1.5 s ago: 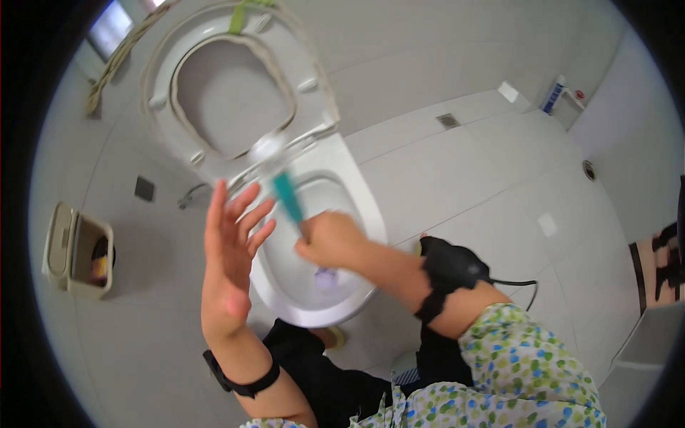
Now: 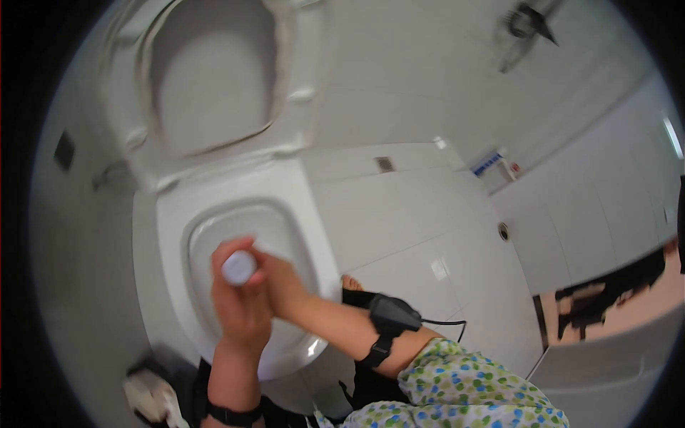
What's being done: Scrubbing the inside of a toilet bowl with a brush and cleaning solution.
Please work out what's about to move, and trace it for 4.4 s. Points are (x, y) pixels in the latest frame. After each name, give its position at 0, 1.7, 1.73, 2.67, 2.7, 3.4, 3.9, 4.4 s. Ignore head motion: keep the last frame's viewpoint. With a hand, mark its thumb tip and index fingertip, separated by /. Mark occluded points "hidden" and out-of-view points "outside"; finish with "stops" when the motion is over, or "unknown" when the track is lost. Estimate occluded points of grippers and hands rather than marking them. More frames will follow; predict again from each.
toilet brush with teal grip and purple head: (246, 274) (241, 262) (242, 261) (233, 275) (231, 277) (237, 271) (272, 266) (284, 276)
left hand: (253, 269)/(245, 238) (220, 251)/(231, 232) (220, 250)/(232, 232) (226, 243)/(230, 227) (225, 245)/(229, 229) (235, 247)/(231, 230) (274, 305)/(264, 273) (269, 325)/(256, 296)
right hand: (239, 272)/(233, 254) (343, 146)/(284, 148) (343, 146)/(284, 148) (259, 258)/(264, 233) (268, 283)/(274, 251) (256, 282)/(228, 239) (261, 262)/(267, 259) (275, 280)/(277, 278)

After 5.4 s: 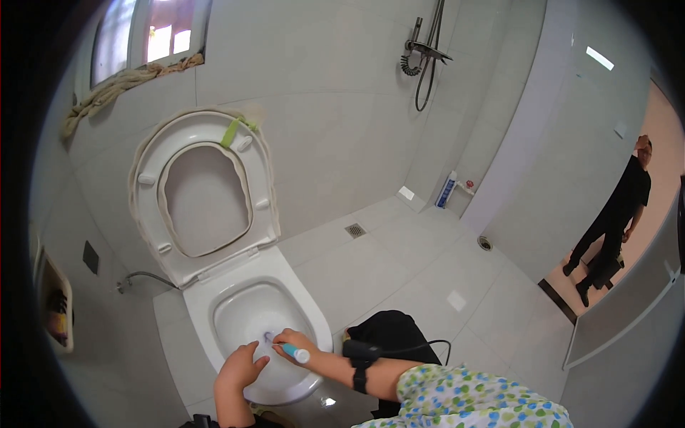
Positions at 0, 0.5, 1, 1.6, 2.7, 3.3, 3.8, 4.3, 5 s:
toilet brush with teal grip and purple head: (283, 346) (296, 354) (288, 345) (260, 338) (288, 346) (286, 333) (293, 347) (297, 326) (321, 341)
left hand: (267, 360)/(255, 344) (268, 361)/(257, 344) (292, 355)/(289, 329) (267, 336)/(263, 328) (274, 359)/(259, 347) (253, 353)/(242, 344) (248, 352)/(236, 343) (242, 348)/(230, 340) (238, 352)/(225, 344)
right hand: (274, 348)/(273, 343) (291, 358)/(294, 355) (275, 349)/(277, 347) (249, 288)/(285, 204) (284, 350)/(286, 347) (286, 331)/(290, 331) (296, 346)/(296, 343) (306, 322)/(305, 324) (330, 340)/(327, 337)

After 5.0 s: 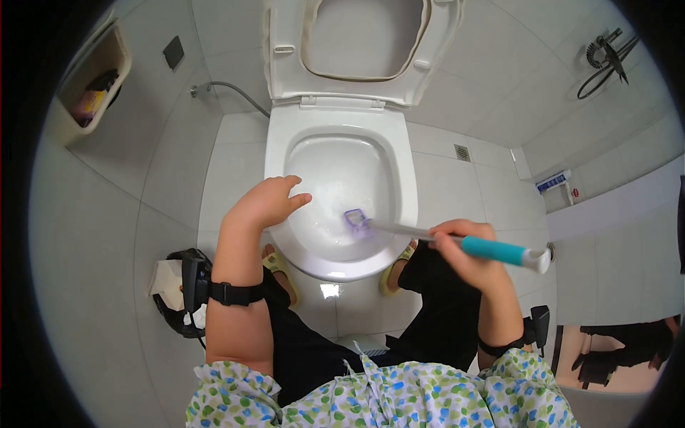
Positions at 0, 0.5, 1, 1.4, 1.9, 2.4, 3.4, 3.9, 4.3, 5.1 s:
toilet brush with teal grip and purple head: (422, 234) (394, 239) (404, 218) (396, 219) (407, 214) (407, 203) (414, 198) (413, 180) (444, 214) (431, 225)
left hand: (310, 195)/(297, 180) (304, 188)/(292, 174) (312, 187)/(300, 172) (306, 183)/(292, 169) (298, 180)/(294, 166) (298, 179)/(293, 167) (302, 182)/(295, 169) (296, 179)/(296, 165) (301, 185)/(300, 169) (306, 185)/(298, 172)
right hand: (433, 239)/(429, 234) (411, 242)/(403, 243) (414, 236)/(414, 228) (426, 205)/(412, 216) (443, 213)/(428, 213) (416, 212)/(417, 201) (426, 216)/(420, 205) (411, 201)/(403, 189) (439, 227)/(432, 217) (453, 228)/(451, 224)

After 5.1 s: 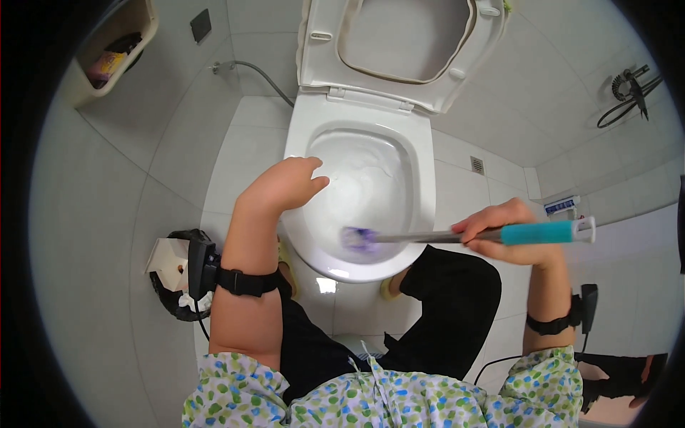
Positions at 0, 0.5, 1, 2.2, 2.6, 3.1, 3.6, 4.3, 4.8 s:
toilet brush with teal grip and purple head: (449, 236) (437, 220) (430, 156) (370, 178) (358, 183) (368, 183) (414, 217) (371, 207) (411, 184)
right hand: (471, 242)/(470, 238) (458, 202)/(455, 210) (464, 129)/(444, 150) (339, 189)/(342, 184) (333, 194)/(338, 182) (340, 191)/(347, 181) (374, 214)/(378, 207) (346, 210)/(342, 207) (365, 171)/(380, 171)

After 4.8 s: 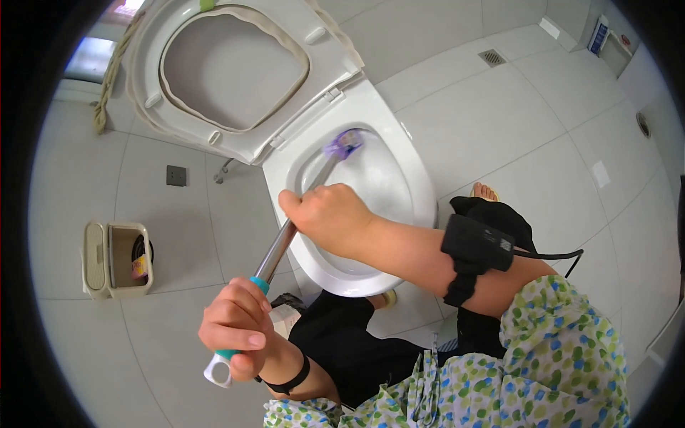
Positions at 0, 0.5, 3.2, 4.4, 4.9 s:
toilet brush with teal grip and purple head: (291, 228) (333, 236) (326, 253) (319, 265) (347, 224)
left hand: (251, 368)/(264, 342) (329, 277)/(330, 269) (267, 292)/(258, 244) (370, 289)/(340, 266) (376, 221)/(345, 206)
right hand: (300, 214)/(304, 209) (341, 233)/(340, 228) (314, 266)/(302, 246) (334, 246)/(339, 251) (355, 218)/(361, 213)

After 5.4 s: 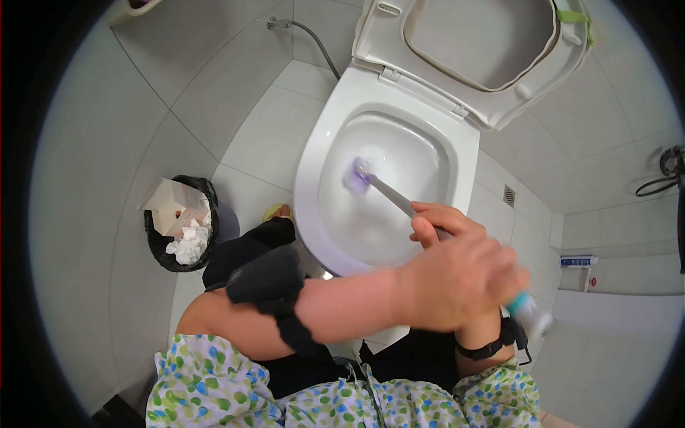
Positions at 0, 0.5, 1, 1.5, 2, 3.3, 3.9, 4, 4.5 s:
toilet brush with teal grip and purple head: (426, 221) (437, 220) (436, 214) (473, 224) (479, 218) (429, 255) (413, 226) (422, 221) (413, 242)
left hand: (493, 280)/(511, 270) (494, 285)/(522, 257) (481, 251)/(495, 240) (530, 328)/(550, 322) (533, 323)/(552, 310) unknown
right hand: (417, 220)/(428, 214) (446, 227)/(450, 220) (459, 227)/(459, 218) (470, 233)/(479, 225) (473, 226)/(483, 222) (358, 254)/(377, 243) (362, 226)/(369, 213) (372, 221)/(376, 206) (375, 218)/(380, 213)

